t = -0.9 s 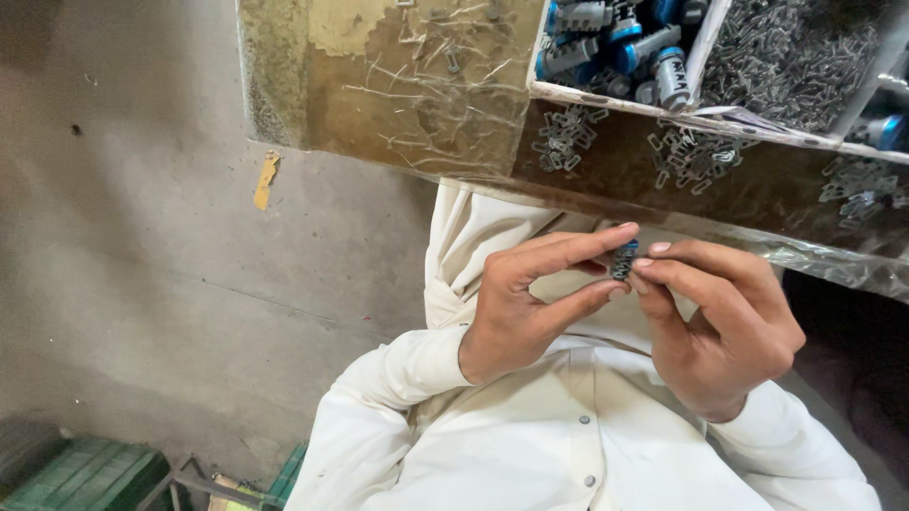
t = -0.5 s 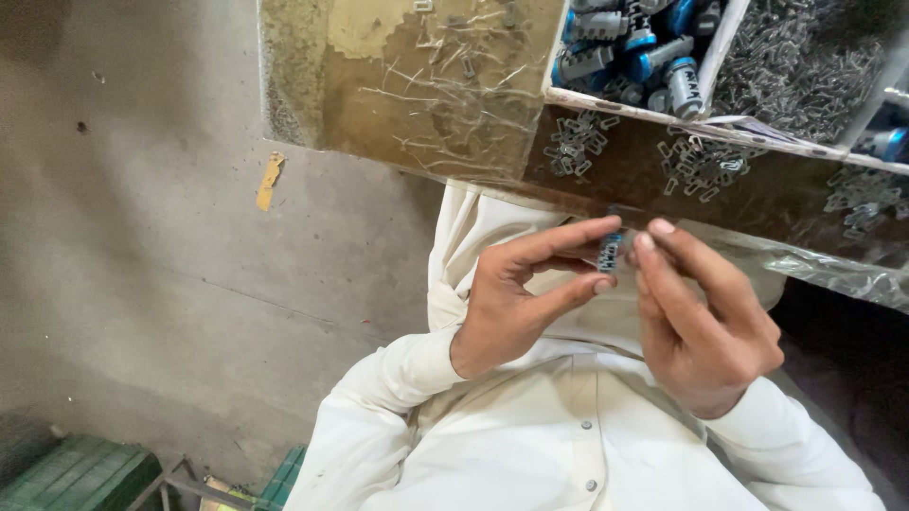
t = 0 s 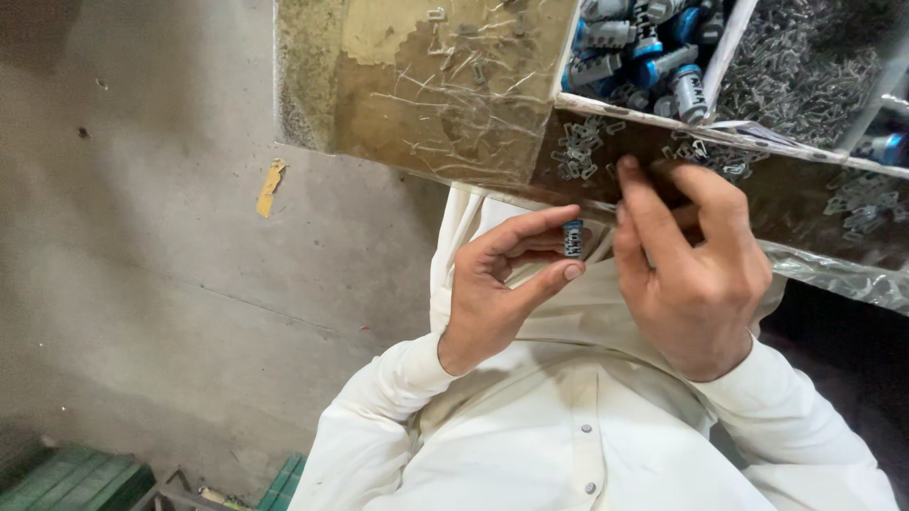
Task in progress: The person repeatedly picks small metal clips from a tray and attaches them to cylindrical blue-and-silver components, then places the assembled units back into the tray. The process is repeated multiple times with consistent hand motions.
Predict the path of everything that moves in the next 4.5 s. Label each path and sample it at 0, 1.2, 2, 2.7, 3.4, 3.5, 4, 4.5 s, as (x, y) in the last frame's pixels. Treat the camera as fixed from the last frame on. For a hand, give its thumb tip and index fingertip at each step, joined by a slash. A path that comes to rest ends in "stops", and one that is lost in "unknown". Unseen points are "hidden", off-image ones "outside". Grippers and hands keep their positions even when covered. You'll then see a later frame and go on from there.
blue-and-silver lock cylinder: (572, 238) (577, 236) (642, 273) (660, 276) (677, 285) (673, 284) (680, 286) (659, 298)
small metal clip: hidden hidden hidden (815, 241) (688, 296) (680, 299) hidden hidden
left hand: (577, 274)/(570, 211) (584, 272)/(578, 208) (635, 306)/(647, 240) (654, 311)/(659, 248) (665, 316)/(679, 253) (663, 316)/(679, 253) (662, 316)/(685, 253) (643, 315)/(660, 279)
right hand: (632, 211)/(633, 174) (622, 224)/(627, 195) (664, 287)/(683, 275) (813, 270)/(832, 253) (691, 298)/(717, 283) (693, 303)/(713, 291) (698, 299)/(711, 278) (791, 255)/(824, 221)

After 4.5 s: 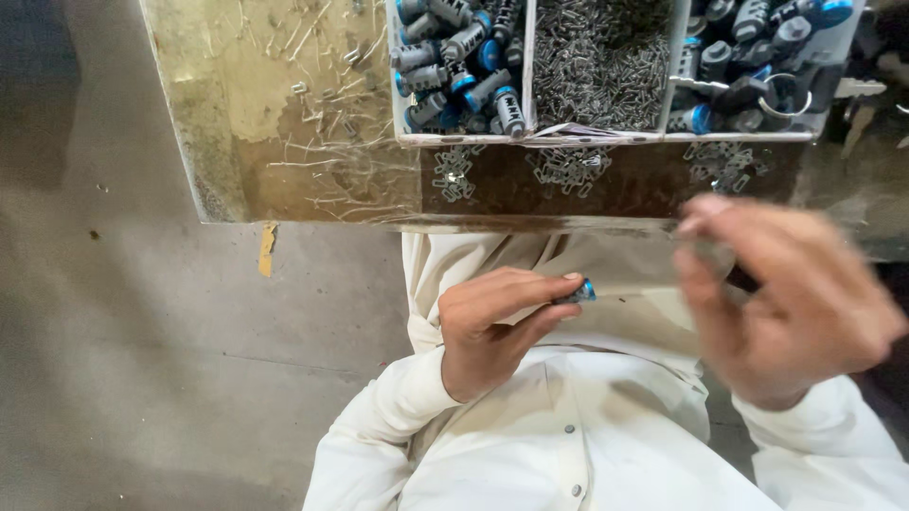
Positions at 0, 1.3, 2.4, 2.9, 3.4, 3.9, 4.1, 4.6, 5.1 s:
blue-and-silver lock cylinder: (578, 292) (565, 379) (564, 269) outside (633, 17) (634, 8) (634, 10) (630, 12) (631, 17)
black-headed key with ring: (744, 92) (597, 351) hidden hidden hidden hidden hidden hidden hidden
left hand: (571, 310)/(572, 275) (520, 284)/(503, 220) (551, 306)/(545, 237) (616, 60)/outside (613, 73)/outside (621, 64)/outside (622, 60)/outside (619, 67)/outside (624, 74)/outside
right hand: (671, 232)/(688, 196) (584, 339)/(571, 311) (566, 286)/(565, 255) (659, 97)/(686, 54) (662, 48)/(692, 41) (646, 92)/(673, 51) (654, 85)/(695, 62) (670, 88)/(693, 73) (662, 76)/(693, 66)

